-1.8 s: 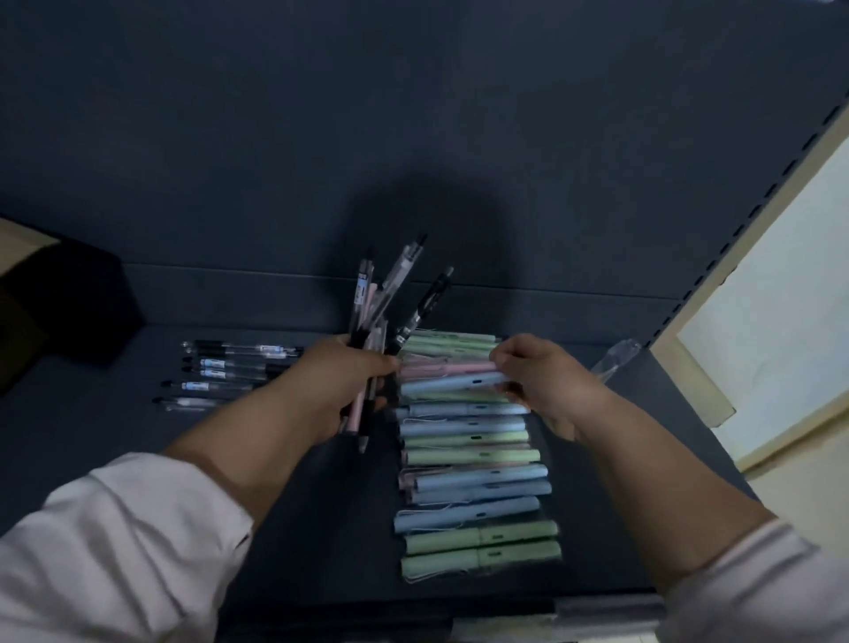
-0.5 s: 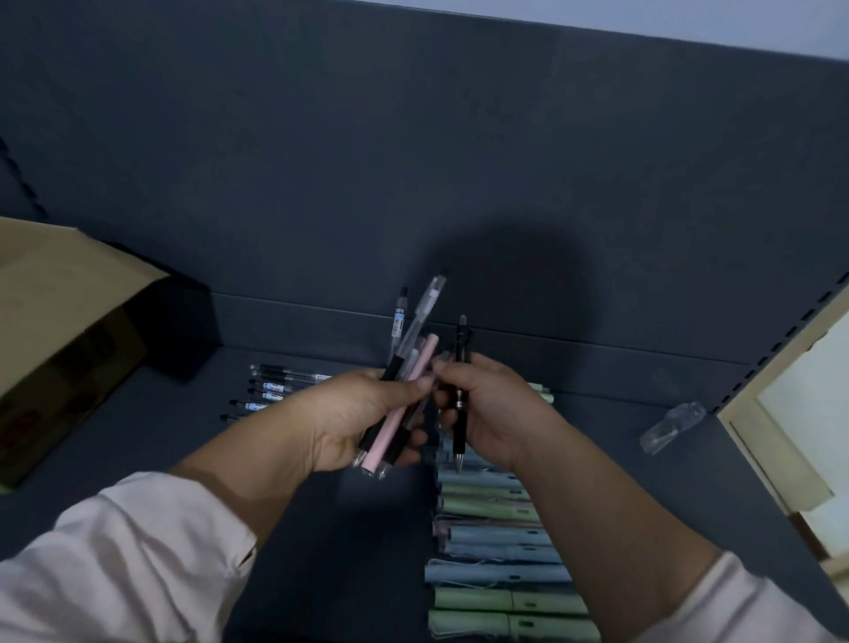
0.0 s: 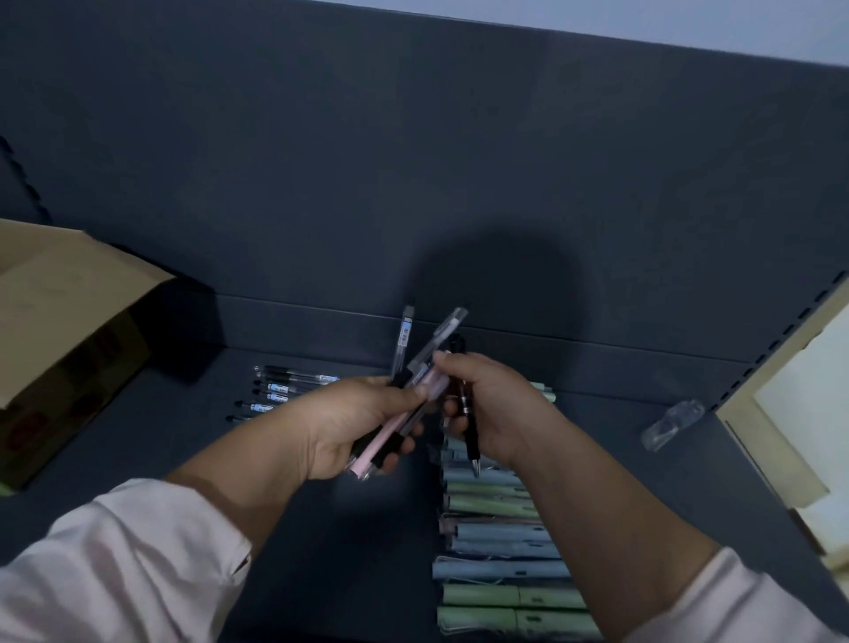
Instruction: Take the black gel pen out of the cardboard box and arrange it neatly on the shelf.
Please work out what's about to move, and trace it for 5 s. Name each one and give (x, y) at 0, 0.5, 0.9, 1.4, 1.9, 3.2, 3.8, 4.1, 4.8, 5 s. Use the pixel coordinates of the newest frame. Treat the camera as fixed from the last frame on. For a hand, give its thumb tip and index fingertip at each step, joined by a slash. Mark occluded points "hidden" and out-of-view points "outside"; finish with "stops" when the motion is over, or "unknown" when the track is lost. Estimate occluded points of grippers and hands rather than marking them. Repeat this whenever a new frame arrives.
solid black gel pen: (468, 408) (533, 394) (589, 407) (593, 386) (497, 362) (344, 423) (273, 424) (250, 454) (291, 429) (304, 420)
pink fountain pen: (398, 423) (464, 394) (512, 389) (517, 429) (476, 427) stops
bunch of clear gel pens: (405, 378) (431, 380) (415, 391) (404, 404) (348, 373) (224, 392) (251, 477) (252, 470) (289, 436) (295, 430)
left hand: (431, 390)/(433, 406) (457, 415)/(456, 410) (439, 416)/(444, 393) (426, 419)/(435, 401) (374, 371)/(358, 367) (213, 403)/(222, 408) (212, 463)/(218, 475) (179, 450)/(208, 430) (287, 454)/(271, 419) (290, 451)/(276, 379)
right hand: (426, 361)/(436, 369) (497, 364)/(501, 368) (560, 379)/(559, 384) (565, 402)/(572, 408) (469, 374)/(466, 372) (323, 403)/(338, 401) (273, 437)/(272, 424) (248, 499)/(254, 477) (293, 478)/(292, 448) (306, 451)/(308, 430)

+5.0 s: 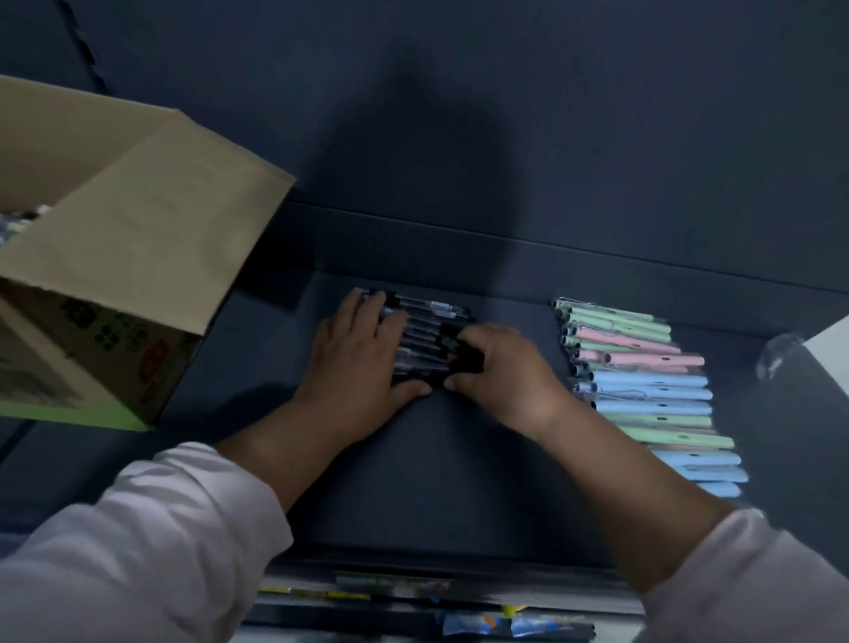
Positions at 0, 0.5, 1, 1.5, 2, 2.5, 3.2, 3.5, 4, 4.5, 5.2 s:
open cardboard box: (117, 245) (117, 245) (117, 245) (117, 245) (117, 245) (117, 245) (117, 245) (117, 245) (117, 245) (102, 262) (189, 258)
solid black gel pen: (458, 350) (509, 330) (506, 328) (496, 314) (480, 310) (310, 299) stops
bunch of clear gel pens: (422, 361) (443, 356) (449, 361) (438, 361) (433, 349) (443, 330) (395, 351) (414, 344) stops
left hand: (431, 382)/(399, 307) (446, 373)/(459, 312) (454, 387)/(453, 303) (449, 394)/(430, 296) (452, 388)/(426, 273) (259, 340)/(256, 271) (360, 338)/(379, 268) (354, 319)/(368, 247) outside outside outside
right hand: (445, 382)/(447, 360) (516, 346)/(496, 323) (517, 344)/(499, 313) (511, 337)/(496, 303) (504, 330)/(484, 304) (319, 300)/(296, 291) (394, 312)/(406, 275) (399, 262)/(387, 216) outside outside outside

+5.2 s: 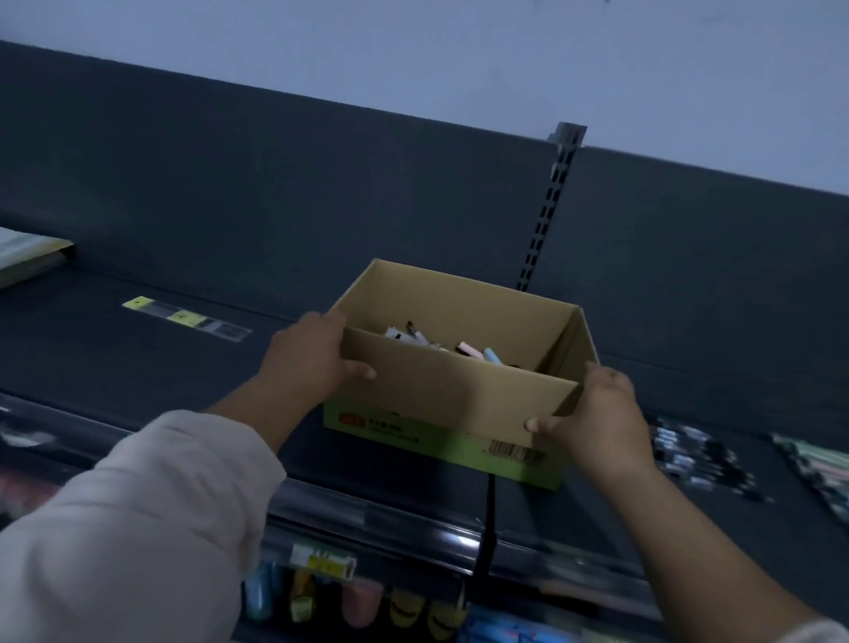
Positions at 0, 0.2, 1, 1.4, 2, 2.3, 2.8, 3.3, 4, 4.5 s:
open cardboard box: (455, 375) (442, 368) (385, 350) (324, 362) stops
solid black gel pen: (600, 414) (600, 414) (600, 414) (608, 413) (622, 412) (612, 404) (654, 401) stops
bunch of clear gel pens: (696, 461) (696, 461) (696, 461) (696, 461) (688, 445) (687, 442) (696, 452) (709, 452) (714, 451) (736, 450)
left hand: (377, 368)/(343, 339) (364, 362)/(329, 334) (349, 360)/(331, 268) (639, 432)/(651, 388) (606, 431)/(608, 404) (611, 422)/(594, 393) (672, 425)/(646, 399) (717, 442)/(667, 398) (710, 470)/(687, 430) (734, 383)/(727, 388)
right hand: (527, 424)/(571, 380) (512, 417)/(556, 382) (458, 402)/(525, 325) (623, 414)/(623, 380) (677, 458)/(675, 427) (678, 451)/(667, 423) (717, 443)/(721, 428) (718, 440)/(722, 421) (710, 438)/(720, 437) (760, 384)/(758, 373)

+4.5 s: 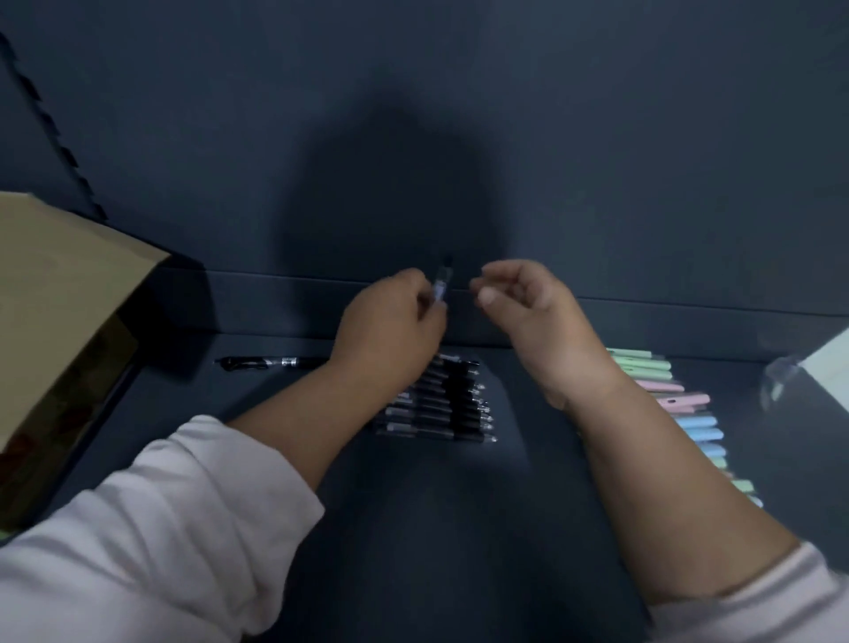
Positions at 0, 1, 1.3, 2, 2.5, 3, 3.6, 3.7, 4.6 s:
bunch of clear gel pens: (438, 402) (435, 400) (446, 404) (423, 397) (428, 390) (432, 379) (427, 369) (425, 368) (351, 430)
left hand: (442, 297)/(434, 307) (431, 412)/(411, 352) (448, 337)/(440, 296) (430, 438)/(393, 353) (437, 415)/(414, 349) (441, 396)/(408, 335) (434, 389)/(399, 326) (433, 388)/(401, 323) (20, 249)/outside
right hand: (476, 293)/(474, 275) (476, 359)/(475, 362) (467, 310)/(464, 307) (438, 397)/(435, 358) (451, 372)/(463, 344) (449, 409)/(470, 349) (445, 393)/(461, 337) (447, 392)/(462, 337) (69, 227)/(123, 107)

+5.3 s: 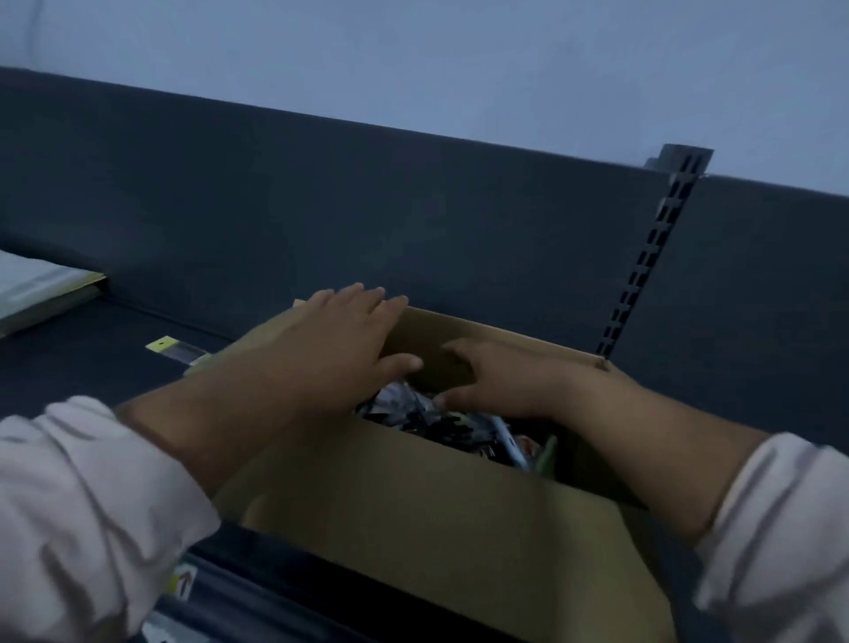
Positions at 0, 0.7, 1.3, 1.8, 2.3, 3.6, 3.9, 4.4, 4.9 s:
handful of black-grip gel pens: hidden hidden (392, 408) (462, 366) (565, 357) outside outside outside outside
clear gel pen with black grip: hidden hidden hidden hidden hidden hidden outside (827, 610) (839, 635)
left hand: (421, 354)/(408, 288) (385, 359)/(384, 312) (383, 353)/(382, 320) (424, 393)/(435, 289) (517, 382)/(537, 315) outside outside/(817, 590) (769, 603)/(800, 610) (779, 626)/(806, 621)
right hand: (431, 401)/(439, 339) (384, 447)/(382, 401) (393, 434)/(380, 416) (446, 382)/(431, 375) (540, 374)/(539, 376) outside outside outside outside

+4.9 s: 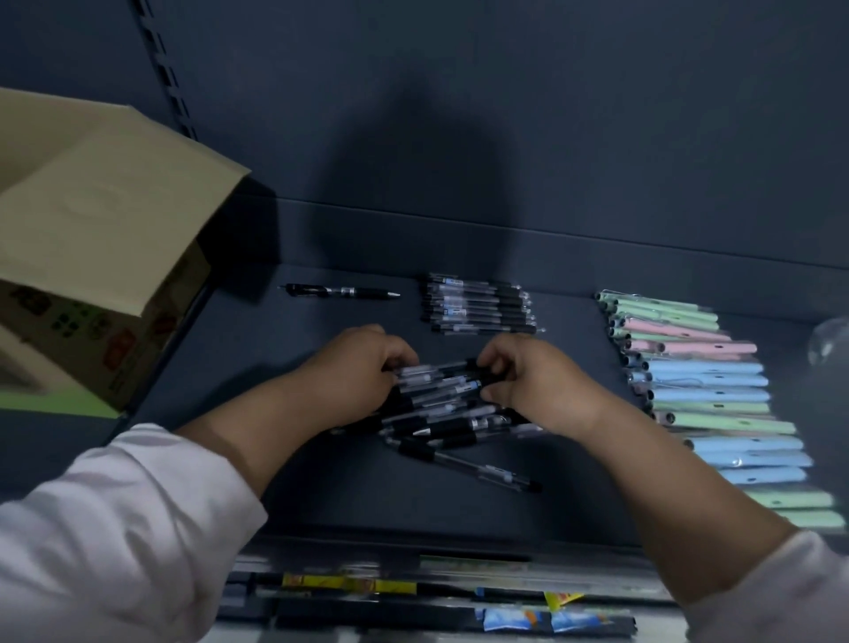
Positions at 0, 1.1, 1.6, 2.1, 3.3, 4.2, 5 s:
handful of black-grip gel pens: (444, 408) (447, 410) (447, 410) (447, 410) (458, 405) stops
clear gel pen with black grip: (438, 369) (454, 345) (453, 328) (445, 295) (429, 343) hidden hidden
solid black gel pen: (471, 424) (471, 424) (471, 424) (471, 424) (471, 424) (530, 354) (318, 315)
left hand: (392, 375)/(419, 365) (377, 367)/(386, 354) (407, 342)/(391, 309) (432, 307)/(438, 305) (419, 404)/(439, 385) (481, 371)/(494, 383) (304, 319)/(302, 292)
right hand: (480, 390)/(478, 367) (505, 378)/(496, 367) (521, 331)/(515, 324) (505, 353)/(502, 347) (523, 393)/(522, 381) (549, 348)/(544, 327) (354, 287)/(345, 267)

